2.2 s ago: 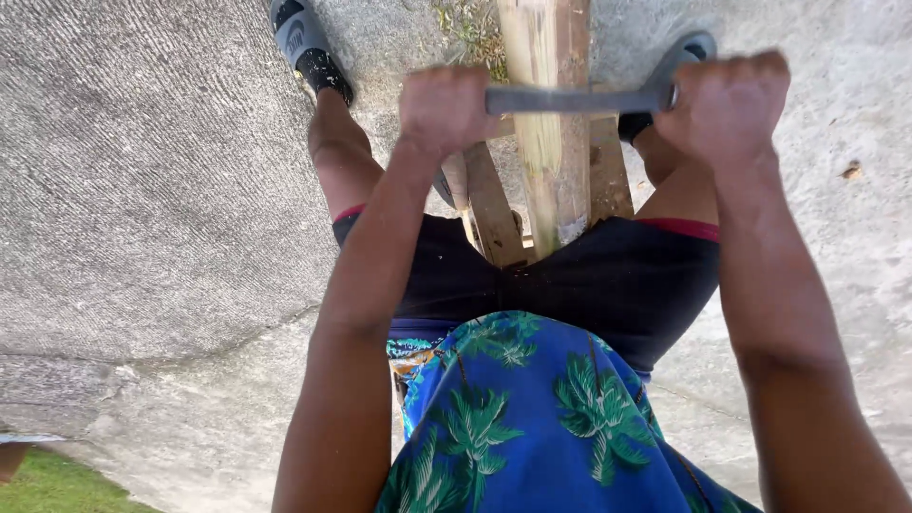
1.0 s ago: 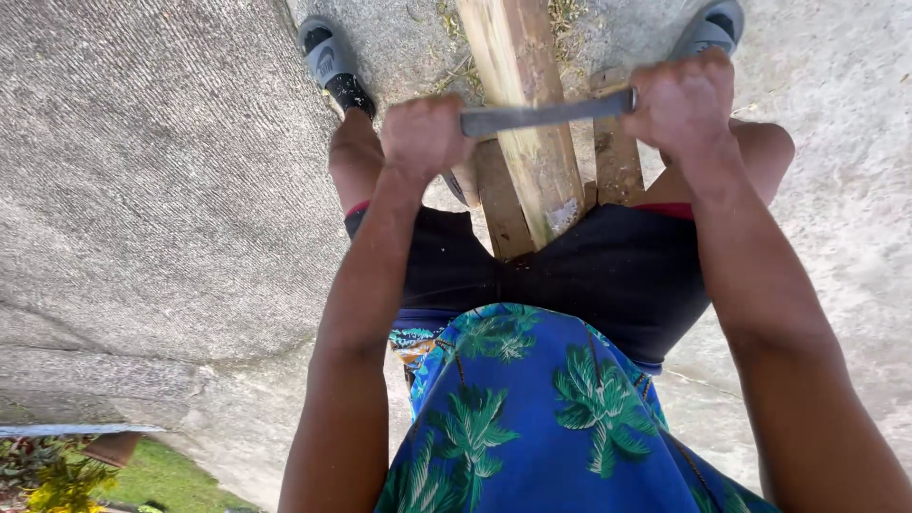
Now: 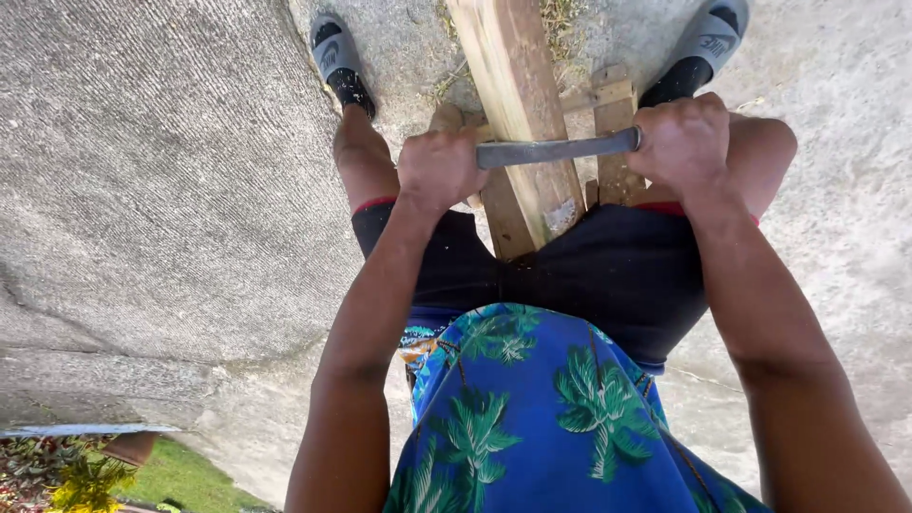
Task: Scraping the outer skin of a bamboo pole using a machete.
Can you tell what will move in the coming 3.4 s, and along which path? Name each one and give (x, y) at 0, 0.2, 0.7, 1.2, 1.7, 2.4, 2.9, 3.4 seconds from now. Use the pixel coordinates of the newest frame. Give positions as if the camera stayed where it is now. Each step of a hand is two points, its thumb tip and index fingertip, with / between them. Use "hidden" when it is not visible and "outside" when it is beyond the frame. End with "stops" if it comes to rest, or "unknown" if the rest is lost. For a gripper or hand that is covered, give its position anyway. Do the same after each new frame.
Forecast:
dark steel machete: (559, 150) (541, 113) (516, 58) (556, 141) (495, 3) (543, 124) (523, 48) hidden
left hand: (482, 160)/(467, 146) (465, 120)/(439, 128) (443, 89)/(420, 84) (477, 153)/(461, 145) (413, 6)/outside (467, 122)/(441, 121) unknown
right hand: (639, 143)/(649, 141) (638, 85)/(652, 106) unknown

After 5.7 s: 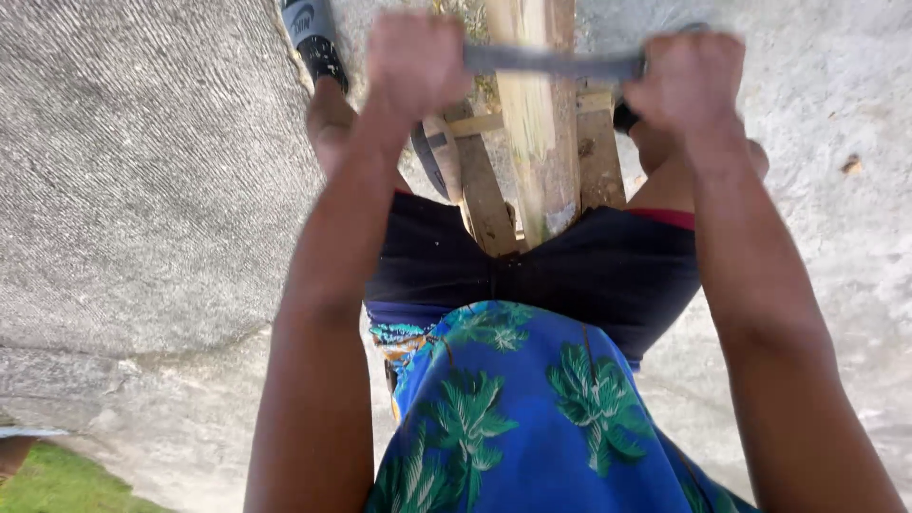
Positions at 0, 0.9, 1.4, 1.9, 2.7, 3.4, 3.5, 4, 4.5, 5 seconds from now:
dark steel machete: (553, 64) (560, 88) (564, 101) outside (562, 96) (558, 76) (554, 22) (550, 68) (562, 168) (542, 12)

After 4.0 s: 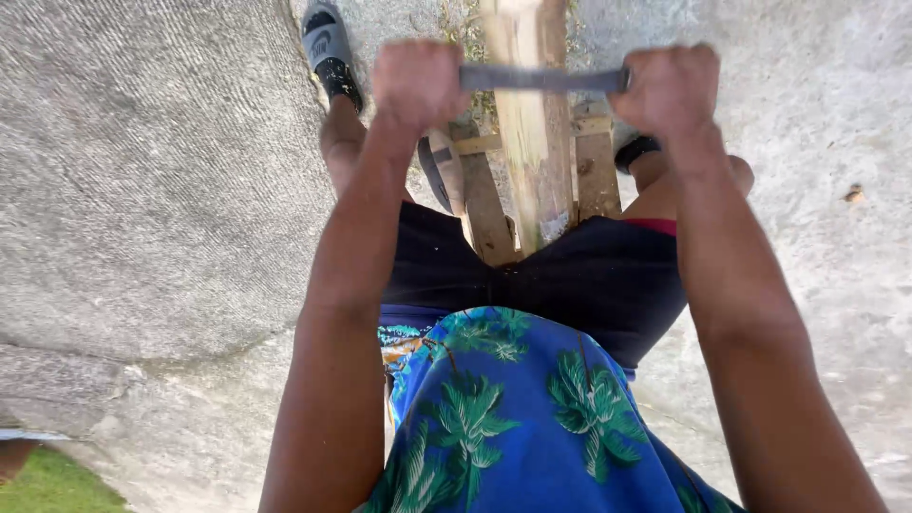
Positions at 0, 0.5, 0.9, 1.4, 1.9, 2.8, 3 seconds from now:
dark steel machete: (543, 78) (555, 173) (536, 27) (560, 172) (534, 28) (542, 78) (543, 89)
left hand: (461, 86)/(449, 67) (492, 161)/(475, 145) (458, 14)/outside (498, 163)/(486, 151) (458, 19)/outside unknown
right hand: (619, 86)/(637, 85) (617, 171)/(627, 167) (606, 54)/(619, 41) (609, 180)/(624, 180) (598, 67)/(611, 56) unknown

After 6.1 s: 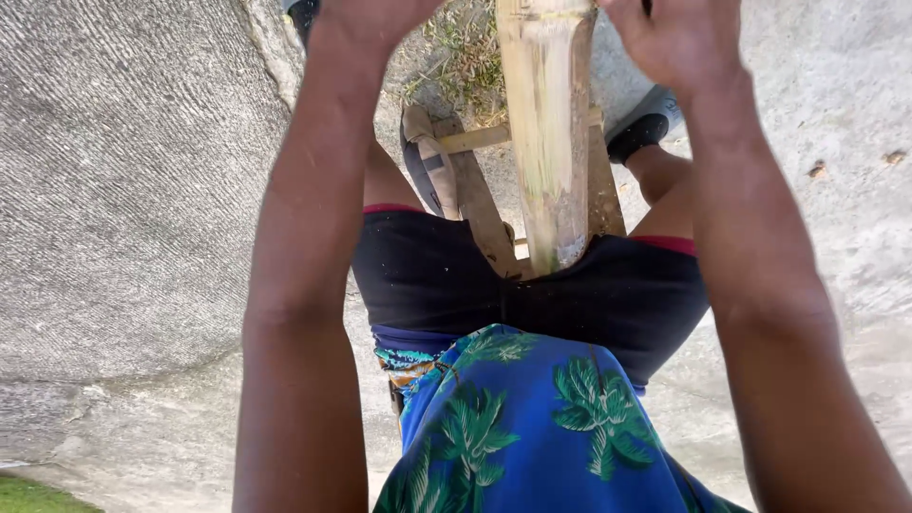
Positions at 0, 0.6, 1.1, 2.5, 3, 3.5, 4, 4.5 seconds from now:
dark steel machete: hidden hidden hidden outside (550, 37) outside (549, 9) outside
right hand: (622, 2)/outside (619, 3)/(628, 6) (608, 20)/(627, 34) (615, 22)/(657, 48) (606, 64)/(653, 87) outside/(653, 17) (594, 16)/(658, 36) outside/(636, 15)

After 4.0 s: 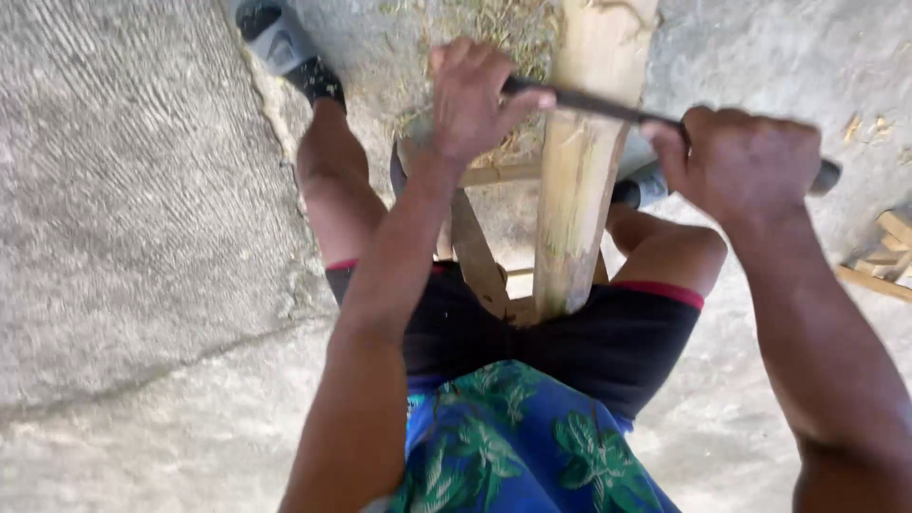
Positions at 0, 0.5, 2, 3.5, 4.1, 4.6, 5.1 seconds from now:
dark steel machete: (613, 110) (610, 81) (609, 111) (619, 227) (639, 127) (630, 154) (641, 143)
right hand: (656, 124)/(707, 147) (645, 110)/(692, 129) (627, 114)/(677, 116) (657, 214)/(691, 243) (708, 128)/(713, 133) (701, 151)/(703, 164) (719, 138)/(716, 146)

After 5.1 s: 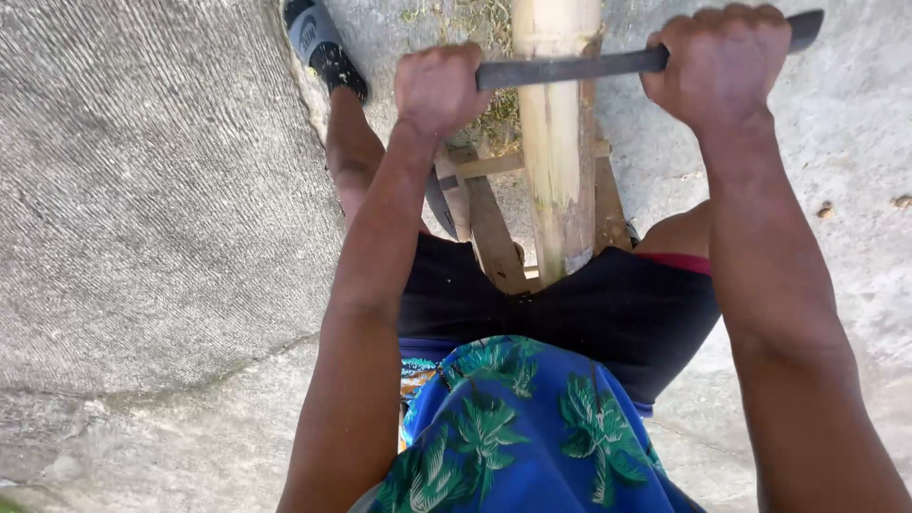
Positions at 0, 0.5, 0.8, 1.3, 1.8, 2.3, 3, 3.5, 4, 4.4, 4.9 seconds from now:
dark steel machete: (598, 66) (594, 80) (595, 114) (596, 69) (593, 15) (582, 175) (584, 194) (570, 74) (580, 189) (564, 28) (581, 202)
left hand: (480, 76)/(468, 76) (479, 99)/(470, 99) (491, 119)/(481, 118) (478, 80)/(468, 93) (475, 35)/(465, 21) (488, 158)/(476, 159) (501, 183)/(492, 181) (485, 60)/(467, 61) (505, 184)/(496, 176) (478, 30)/(460, 20) (511, 200)/(501, 195)
right hand: (678, 46)/(677, 57) (672, 64)/(678, 88) (681, 93)/(680, 110) (676, 52)/(676, 70) unknown

